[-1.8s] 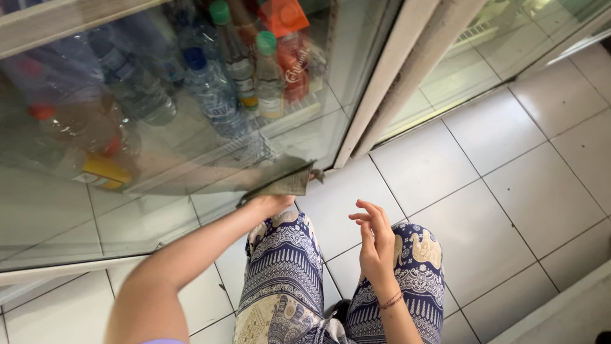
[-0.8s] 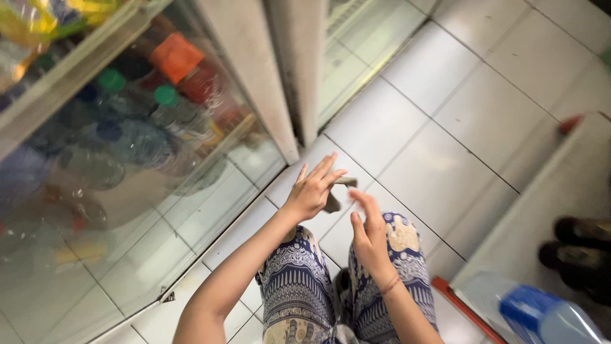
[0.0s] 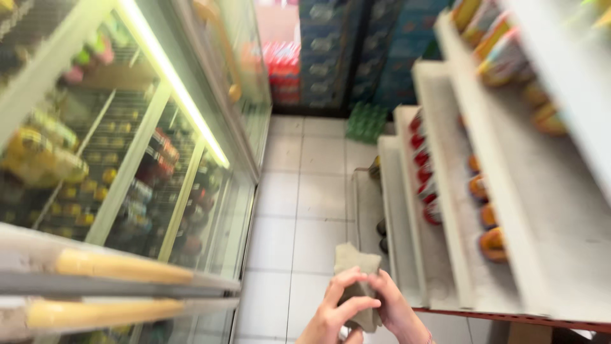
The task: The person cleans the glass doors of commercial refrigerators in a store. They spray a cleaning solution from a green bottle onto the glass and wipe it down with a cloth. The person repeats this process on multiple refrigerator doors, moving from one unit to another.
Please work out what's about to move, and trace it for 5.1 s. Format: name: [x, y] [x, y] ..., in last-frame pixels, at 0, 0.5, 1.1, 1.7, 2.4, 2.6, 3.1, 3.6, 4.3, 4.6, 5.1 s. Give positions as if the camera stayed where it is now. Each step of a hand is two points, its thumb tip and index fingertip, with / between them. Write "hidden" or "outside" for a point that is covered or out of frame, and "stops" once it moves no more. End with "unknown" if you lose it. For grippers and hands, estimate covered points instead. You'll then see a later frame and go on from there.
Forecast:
olive green cloth: [356, 272] outside outside outside outside outside hidden hidden hidden hidden hidden
left hand: [354, 326]/[375, 305] outside outside outside unknown
right hand: [374, 273]/[360, 268] outside outside outside outside outside unknown

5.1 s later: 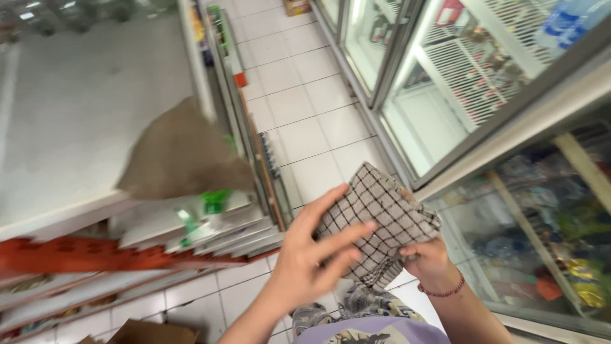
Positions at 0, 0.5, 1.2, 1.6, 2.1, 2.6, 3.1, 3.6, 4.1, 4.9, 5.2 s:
checkered cloth: [377, 222] [464, 220] outside outside hidden hidden hidden outside hidden outside outside
left hand: [366, 255]/[365, 216] [487, 244]/[486, 206] outside unknown
right hand: [407, 252]/[398, 199] [556, 225]/[573, 176] outside outside unknown

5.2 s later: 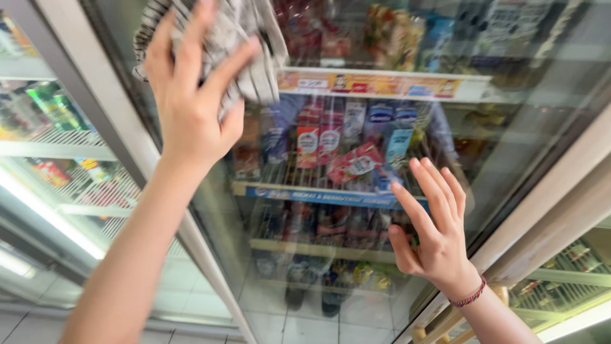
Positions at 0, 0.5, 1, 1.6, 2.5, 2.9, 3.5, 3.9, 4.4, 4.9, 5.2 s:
checkered cloth: [221, 48] [253, 171] [250, 256] [311, 265] [420, 275] [510, 274] [378, 280] [509, 266] [320, 202] [251, 249] [278, 304]
left hand: [229, 98]/[243, 58] [243, 188]/[264, 176] [248, 257]/[266, 256] [304, 275]/[318, 274] [417, 296]/[429, 293] [512, 282]/[533, 271] [391, 296]/[392, 284] [500, 269]/[530, 254] [335, 230]/[342, 208] [277, 279]/[268, 252] [297, 316]/[294, 299]
right hand: [395, 221]/[396, 185] [334, 215]/[328, 183] [311, 220]/[311, 191] [372, 273]/[377, 245] [507, 327]/[511, 304] [538, 333]/[548, 326] [504, 332]/[509, 327] [510, 332]/[524, 325] [395, 303]/[409, 294] [369, 287]/[378, 278] [361, 284]/[362, 267]

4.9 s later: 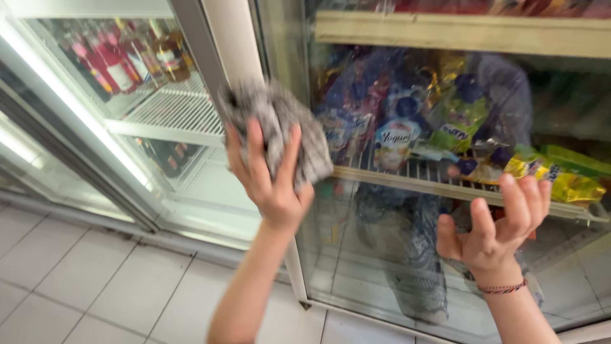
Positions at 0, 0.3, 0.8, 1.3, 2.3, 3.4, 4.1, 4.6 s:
checkered cloth: [277, 132] [300, 235] [373, 257] [552, 278] outside [377, 272] [328, 277] [345, 285]
left hand: [309, 180]/[300, 144] [323, 253]/[321, 233] [372, 276]/[374, 274] [546, 291]/[571, 284] outside [382, 287]/[387, 280] [328, 285]/[343, 279] [348, 296]/[358, 288]
right hand: [447, 214]/[474, 193] [431, 212]/[442, 180] [509, 286]/[544, 277] outside outside outside outside/[391, 333] outside/[388, 331]

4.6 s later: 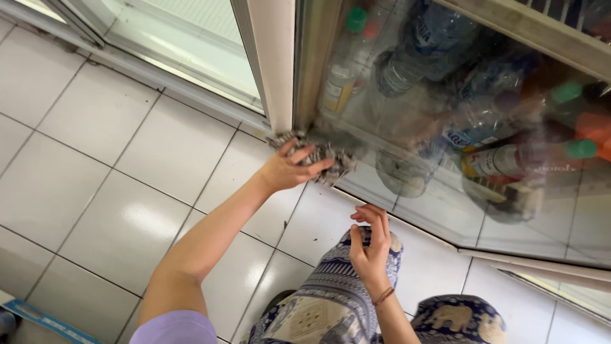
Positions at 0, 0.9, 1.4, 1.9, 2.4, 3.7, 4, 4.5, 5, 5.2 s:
checkered cloth: [317, 158] [200, 251] outside hidden hidden hidden hidden hidden hidden hidden
left hand: [318, 170]/[332, 163] [220, 240]/[217, 214] outside outside outside unknown
right hand: [356, 224]/[357, 211] [284, 239]/[285, 203] outside/[201, 314] outside outside unknown

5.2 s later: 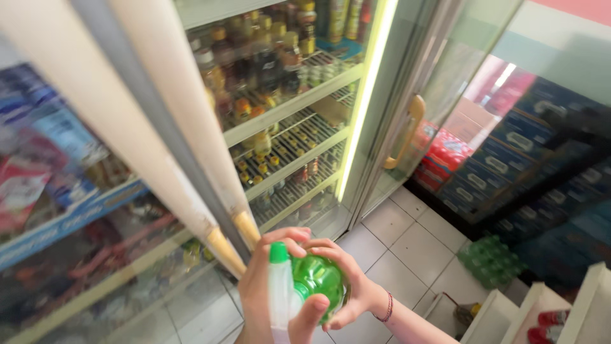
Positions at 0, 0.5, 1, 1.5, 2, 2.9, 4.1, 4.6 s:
green spray bottle: [309, 285] [280, 236] [344, 106] [365, 11] [349, 42] [299, 144] [234, 224] [165, 329]
left hand: [326, 297]/[299, 253] [307, 253]/[276, 202] [372, 22]/[321, 1] outside outside [304, 117]/[289, 123] [218, 206]/[209, 208] [144, 339]/outside
right hand: [327, 327]/[313, 253] [282, 288]/[297, 221] [334, 178]/[306, 86] [342, 71]/[328, 6] [329, 104]/[327, 55] [303, 190]/[290, 170] [257, 257]/[227, 232] [209, 318]/[166, 318]

